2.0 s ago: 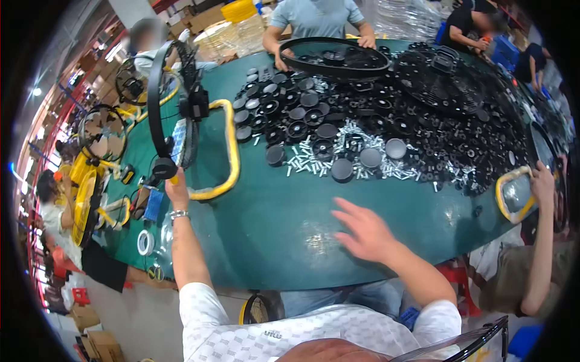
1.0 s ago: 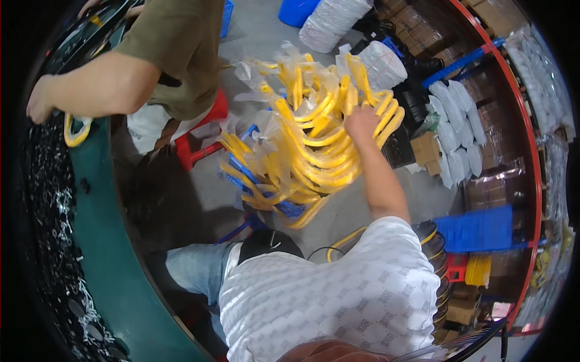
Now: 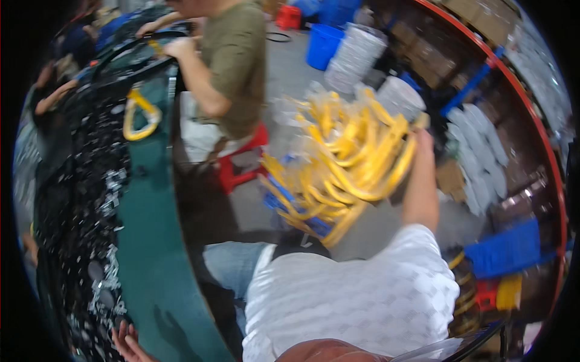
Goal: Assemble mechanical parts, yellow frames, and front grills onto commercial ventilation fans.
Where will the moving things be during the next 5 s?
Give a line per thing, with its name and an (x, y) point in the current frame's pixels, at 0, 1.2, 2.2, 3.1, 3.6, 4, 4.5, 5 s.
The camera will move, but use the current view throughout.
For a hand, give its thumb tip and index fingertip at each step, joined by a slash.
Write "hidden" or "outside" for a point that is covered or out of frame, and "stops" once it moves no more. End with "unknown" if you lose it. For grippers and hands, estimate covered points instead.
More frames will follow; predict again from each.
yellow tubular fan frame: (376, 192) hidden (150, 320) (146, 324) (146, 328) (145, 324) (146, 321) (149, 321)
left hand: (118, 336)/(111, 322) (142, 345)/(119, 342) outside outside outside outside outside outside
right hand: (412, 131)/(415, 134) (234, 63)/(201, 20) (200, 313)/(188, 312) (158, 256)/(145, 241) (113, 245)/(105, 229) (138, 249)/(134, 237) (156, 252)/(143, 236) (154, 249)/(143, 242)

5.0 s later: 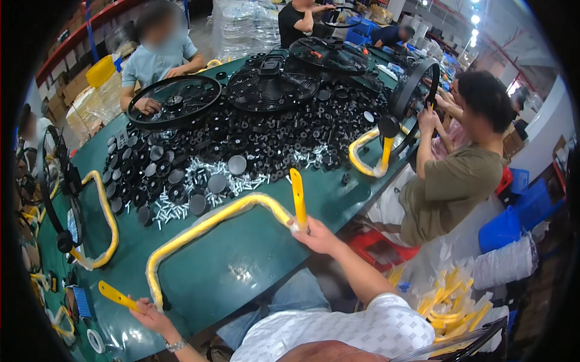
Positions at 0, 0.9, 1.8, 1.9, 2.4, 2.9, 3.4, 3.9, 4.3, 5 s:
yellow tubular fan frame: (207, 224) (208, 235) (203, 220) (202, 220) (209, 220) stops
black round fan grill with motor: (272, 84) (263, 91) (192, 112) (188, 159) (207, 291) (208, 286) (220, 258) (209, 248) stops
left hand: (137, 302)/(129, 295) (145, 314)/(139, 309) (141, 295)/(136, 290) (142, 295)/(137, 289) (146, 335)/(128, 323) (147, 333)/(136, 320) (140, 314)/(145, 298) (146, 317)/(146, 301) (156, 314)/(151, 303) (159, 311)/(154, 301)
right hand: (296, 227)/(295, 212) (309, 81)/(300, 82) (212, 70)/(222, 60) (216, 112)/(227, 91) outside/(201, 358) (291, 276)/(291, 266) (294, 295)/(280, 279) (322, 246)/(318, 244) (309, 167)/(311, 162) (316, 152)/(312, 149)

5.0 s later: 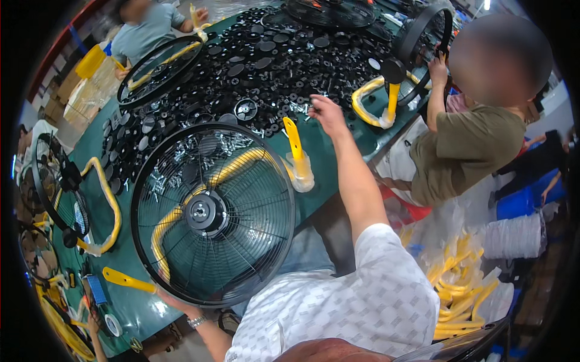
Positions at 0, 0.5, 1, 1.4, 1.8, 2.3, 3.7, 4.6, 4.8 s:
black round fan grill with motor: (207, 213) (206, 213) (205, 215) (202, 216) (202, 216) (202, 216) (212, 205) stops
silver bolt: hidden hidden hidden hidden hidden (221, 209) hidden (144, 254) (144, 255)
left hand: (163, 284)/(158, 275) (163, 288)/(160, 275) (165, 284)/(160, 273) (137, 290)/(140, 273) (111, 305)/(101, 288) (228, 258)/(221, 245) (146, 266)/(147, 256) (139, 257)/(142, 254) (134, 256)/(138, 252)
right hand: (315, 102)/(311, 99) (306, 122)/(309, 118) (289, 130)/(291, 128) (290, 125)/(290, 119) (320, 184)/(306, 170) (226, 216)/(221, 210) (153, 261)/(152, 256) (151, 250)/(144, 242) (150, 250)/(145, 242)

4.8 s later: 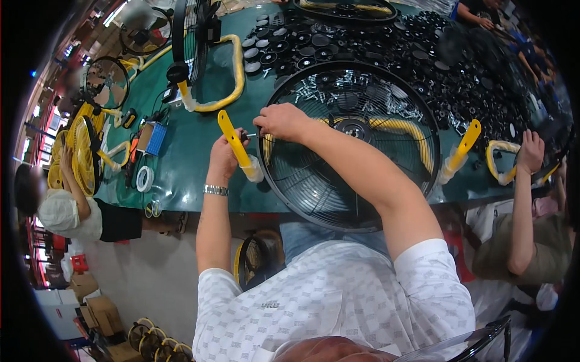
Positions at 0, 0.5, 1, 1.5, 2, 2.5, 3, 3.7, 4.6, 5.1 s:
silver bolt: hidden hidden (353, 172) (354, 176) (430, 132) (430, 133) (435, 132) hidden hidden hidden
left hand: (238, 131)/(242, 130) (248, 131)/(252, 130) (188, 145)/(195, 140) (354, 182)/(351, 176) (427, 136)/(426, 130) (425, 138)/(427, 134) (427, 135)/(435, 126) (427, 138)/(433, 128) (426, 129)/(438, 117) (416, 129)/(424, 107)
right hand: (262, 136)/(262, 126) (261, 137)/(258, 126) (375, 126)/(376, 122) (398, 174)/(396, 165) (462, 145)/(462, 139) (436, 137)/(430, 129) (436, 136)/(434, 133) (436, 138)/(438, 134) (440, 134)/(435, 129) (470, 168)/(465, 163)

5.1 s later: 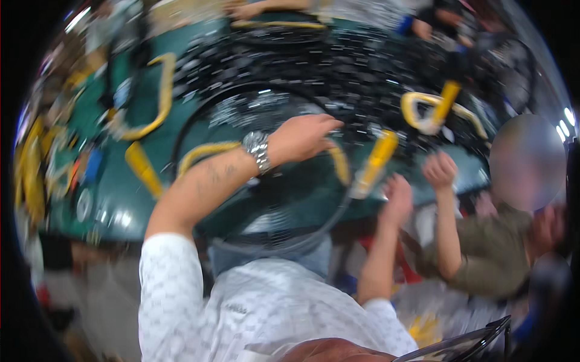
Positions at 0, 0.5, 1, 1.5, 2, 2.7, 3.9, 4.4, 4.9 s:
black round fan grill with motor: (263, 167) (252, 156) (257, 107) (266, 120) (268, 122) (264, 101) (266, 129) (244, 144) (237, 150)
left hand: (324, 146)/(332, 123) (155, 116)/(146, 109) (147, 114)/(143, 100) (146, 129)/(146, 119) (149, 127)/(145, 130) (149, 99)/(150, 93) (147, 140)/(140, 135) (305, 100)/(325, 67) (357, 121)/(377, 116)
right hand: (392, 177)/(387, 172) (323, 211)/(319, 187) (347, 193)/(336, 155) (382, 210)/(357, 169) (379, 209)/(352, 172) (352, 204)/(334, 169) (368, 216)/(345, 179) (330, 227)/(335, 182) (360, 184)/(371, 164)

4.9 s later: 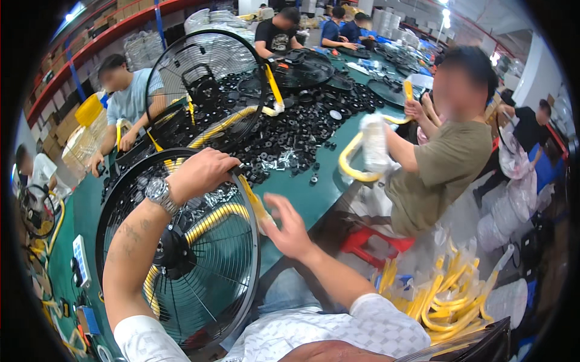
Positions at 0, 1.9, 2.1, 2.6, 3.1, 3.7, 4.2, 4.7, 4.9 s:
black round fan grill with motor: (172, 253) (172, 276) (176, 281) (191, 257) (177, 253) stops
black round knob: hidden hidden hidden hidden (227, 184) (213, 213) (240, 196) (240, 206) (240, 205)
black round knob: hidden hidden hidden hidden (236, 167) (257, 169) (250, 167) stops
left hand: (226, 180)/(237, 165) (158, 207)/(157, 172) (97, 271)/(80, 243) (129, 278)/(110, 251) (195, 150)/(220, 142) (228, 197)/(222, 194) (255, 203)/(237, 196) stops
right hand: (261, 223)/(259, 202) (220, 190)/(211, 184) (202, 197)/(194, 186) (203, 177)/(197, 157) (239, 201)/(228, 136) (260, 184)/(253, 148) (252, 182)/(239, 156) (251, 168)/(239, 153) (253, 166)/(242, 166)

